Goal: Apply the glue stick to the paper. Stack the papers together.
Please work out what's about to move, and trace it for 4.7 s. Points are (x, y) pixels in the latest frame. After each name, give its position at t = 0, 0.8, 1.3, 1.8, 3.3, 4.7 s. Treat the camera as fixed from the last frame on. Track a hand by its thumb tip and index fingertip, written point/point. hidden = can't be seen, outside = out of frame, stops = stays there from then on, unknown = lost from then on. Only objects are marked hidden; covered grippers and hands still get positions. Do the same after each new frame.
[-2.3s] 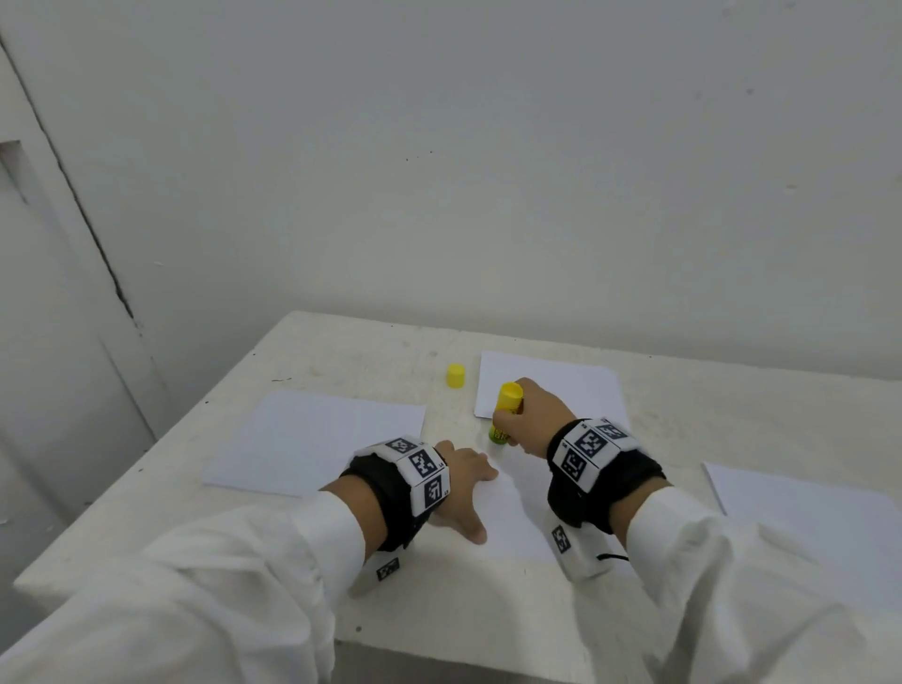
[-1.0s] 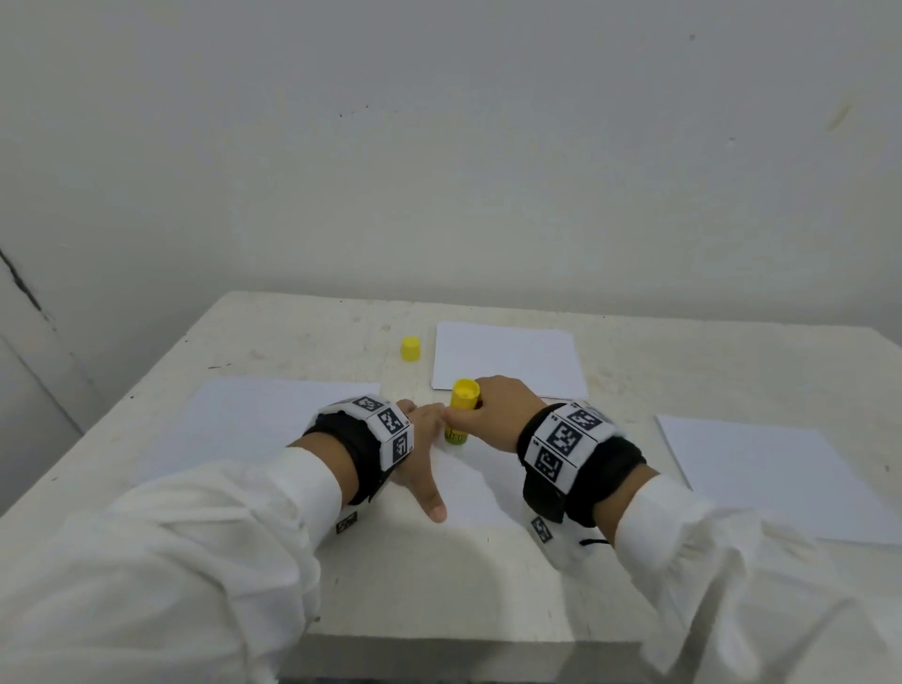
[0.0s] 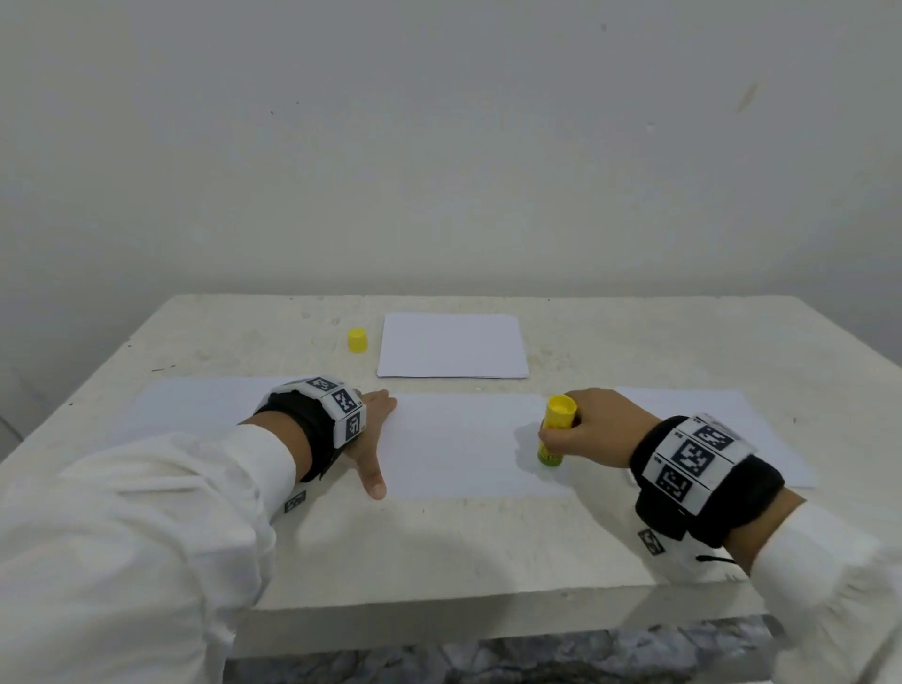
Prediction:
yellow glue stick: (555, 429) (539, 373) (576, 426) (568, 342) (567, 351) (567, 351)
white paper sheet: (197, 412) (197, 412) (197, 412) (197, 412) (230, 431) (187, 420)
left hand: (381, 490)/(389, 393) (506, 466)/(503, 405) (509, 463)/(504, 400) (495, 456)/(496, 417) (185, 456)/(186, 401) (136, 378)/(114, 382)
right hand: (541, 431)/(569, 440) (524, 375)/(550, 375) (566, 436)/(570, 436) (563, 353)/(568, 340) (271, 440)/(325, 396) (242, 427)/(256, 431)

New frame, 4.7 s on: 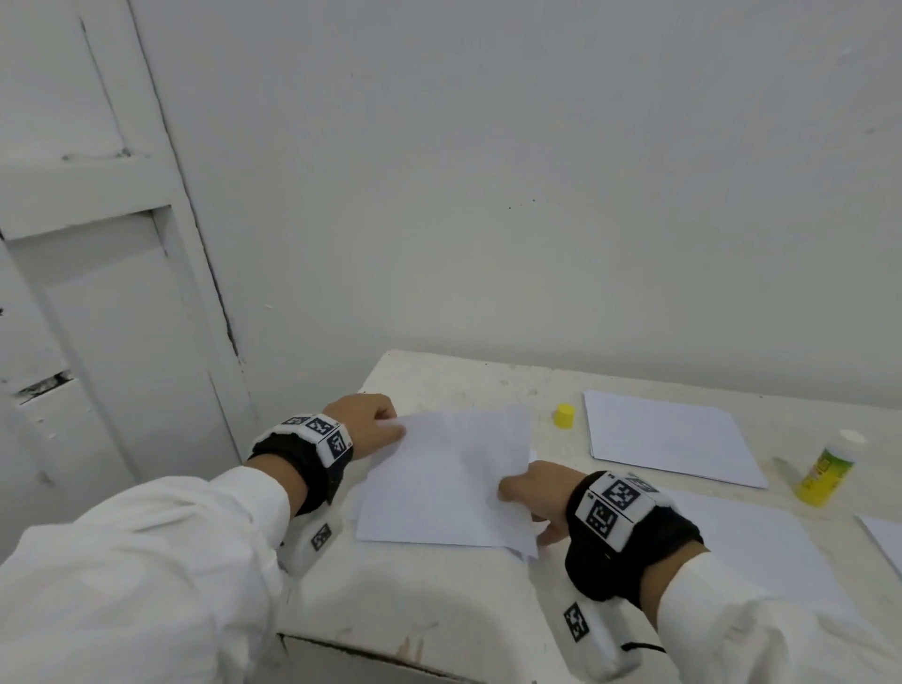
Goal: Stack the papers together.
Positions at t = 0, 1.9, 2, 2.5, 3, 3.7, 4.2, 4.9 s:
white paper sheet: (451, 477) (448, 459) (449, 456) (695, 504) (730, 546) (714, 547) stops
left hand: (399, 428)/(387, 430) (394, 475)/(393, 474) (391, 479)/(391, 478) (603, 524)/(612, 494) (635, 573)/(639, 558) (626, 575)/(639, 561) stops
right hand: (500, 494)/(499, 498) (496, 492)/(503, 485) (504, 482)/(510, 478) (797, 570)/(795, 550) (839, 618)/(859, 618) (830, 628)/(837, 616) (831, 631)/(835, 618) (843, 628)/(854, 611)

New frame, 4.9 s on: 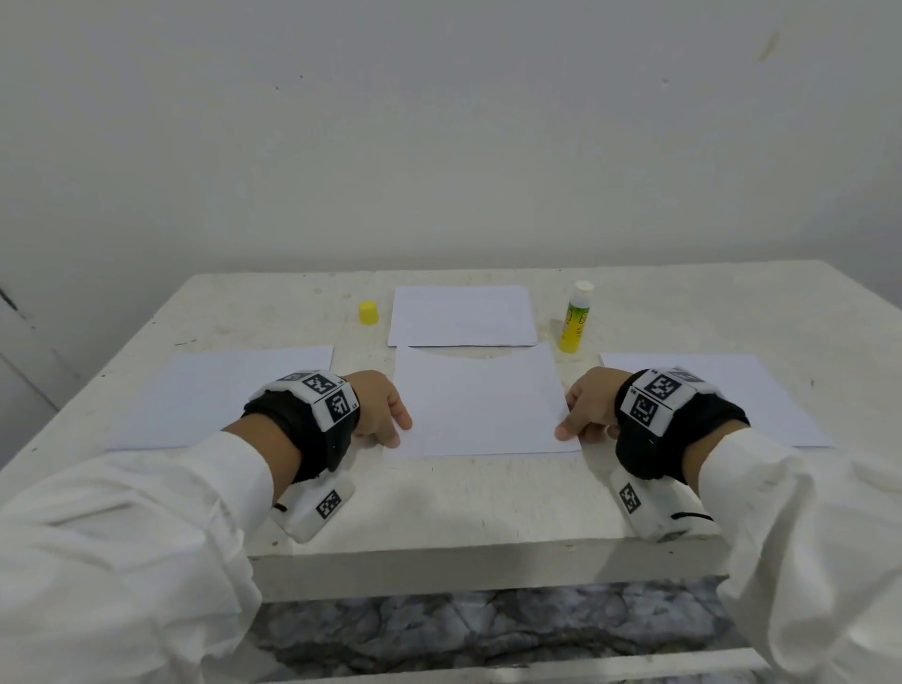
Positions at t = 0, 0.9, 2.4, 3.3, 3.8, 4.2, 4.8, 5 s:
left hand: (395, 441)/(406, 429) (396, 443)/(404, 430) (400, 448)/(410, 361) (424, 455)/(415, 359) (407, 456)/(409, 371) (409, 459)/(405, 373) (410, 427)/(414, 336) (394, 408)/(418, 383)
right hand: (556, 440)/(569, 426) (559, 443)/(576, 426) (531, 445)/(530, 361) (529, 452)/(525, 358) (404, 451)/(391, 400) (540, 447)/(514, 357) (560, 450)/(524, 353) (547, 445)/(522, 358)

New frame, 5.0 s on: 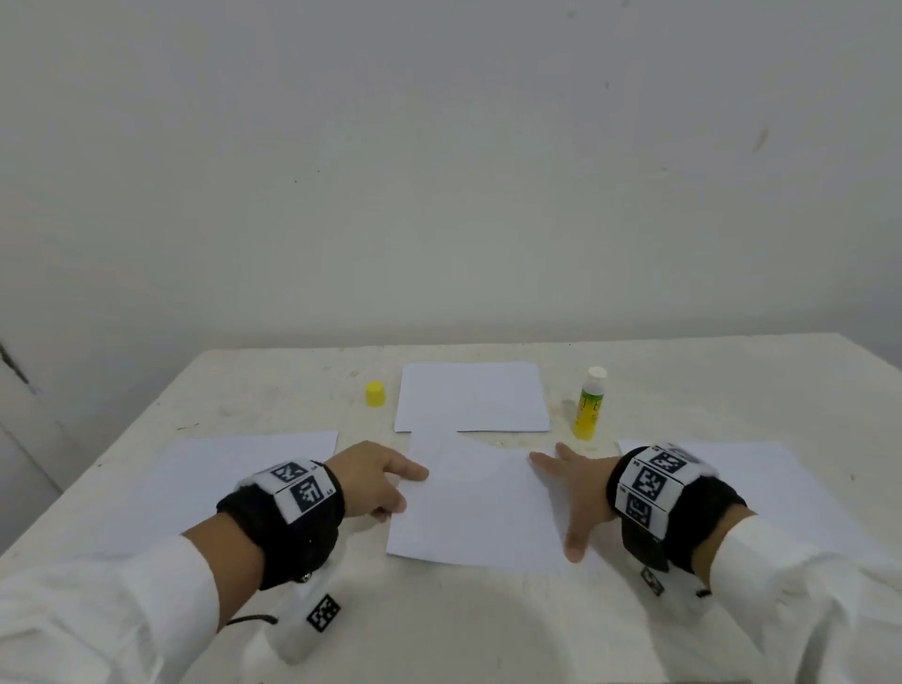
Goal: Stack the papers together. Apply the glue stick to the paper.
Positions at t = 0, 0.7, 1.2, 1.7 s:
white paper sheet: (486, 502) (468, 388) (467, 396) (467, 396)
left hand: (399, 505)/(425, 475) (414, 399)/(413, 387) (440, 417)/(437, 409) (654, 488)/(625, 454)
right hand: (566, 551)/(535, 446) (514, 400)/(523, 402) (495, 439)/(517, 435) (716, 527)/(761, 512)

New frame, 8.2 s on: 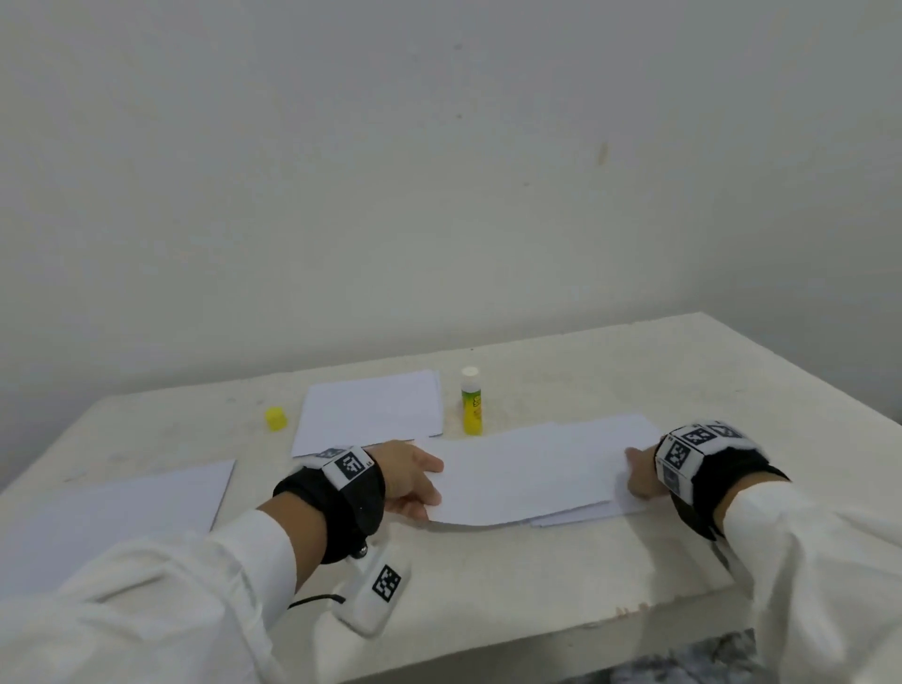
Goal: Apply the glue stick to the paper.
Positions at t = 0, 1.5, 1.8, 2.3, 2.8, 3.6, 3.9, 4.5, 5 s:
yellow glue stick: (472, 401) (302, 438) (327, 438) (438, 419) (284, 461) (417, 502) (449, 439) (436, 423) (467, 470)
white paper sheet: (514, 475) (367, 517) stops
left hand: (433, 506)/(443, 474) (296, 562)/(319, 495) (305, 555)/(320, 498) (310, 565)/(320, 494) (291, 583)/(313, 482) (298, 573)/(314, 470) (299, 578)/(320, 468) (430, 523)/(423, 459) (428, 524)/(418, 457)
right hand: (640, 489)/(640, 457) (304, 443)/(322, 428) (327, 442)/(344, 425) (438, 427)/(450, 412) (283, 470)/(309, 465) (417, 517)/(434, 505) (446, 445)/(465, 443) (430, 428)/(450, 423) (466, 487)/(476, 483)

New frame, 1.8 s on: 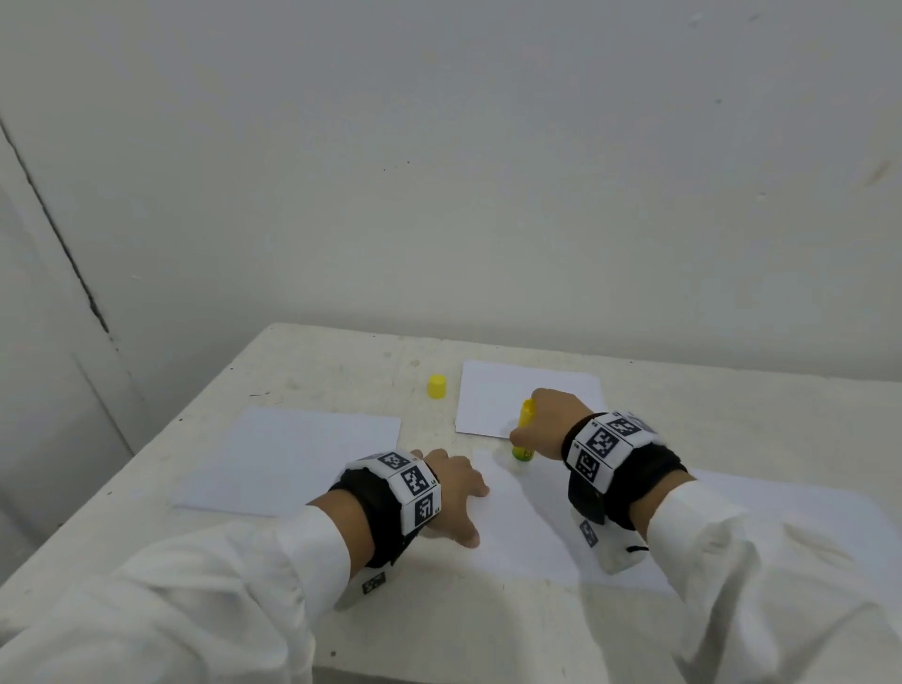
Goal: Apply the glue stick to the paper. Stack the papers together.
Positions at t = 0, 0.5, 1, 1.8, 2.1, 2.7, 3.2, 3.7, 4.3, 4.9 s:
yellow glue stick: (526, 430) (645, 442) (498, 446) (646, 536) (677, 474) (647, 447) (719, 522) (692, 420) (667, 422) (669, 424)
left hand: (478, 540)/(485, 482) (488, 553)/(483, 477) (477, 568)/(483, 464) (471, 556)/(478, 450) (473, 561)/(485, 450) (607, 546)/(589, 472) (605, 548)/(585, 469) (588, 536)/(577, 491) (580, 524)/(577, 479) (317, 471)/(315, 434)
right hand: (514, 431)/(530, 417) (634, 448)/(650, 436) (476, 450)/(506, 453) (628, 547)/(636, 537) (652, 474)/(680, 479) (619, 445)/(649, 448) (685, 532)/(696, 530) (676, 411)/(692, 439) (644, 448)/(665, 421) (449, 463)/(480, 450)

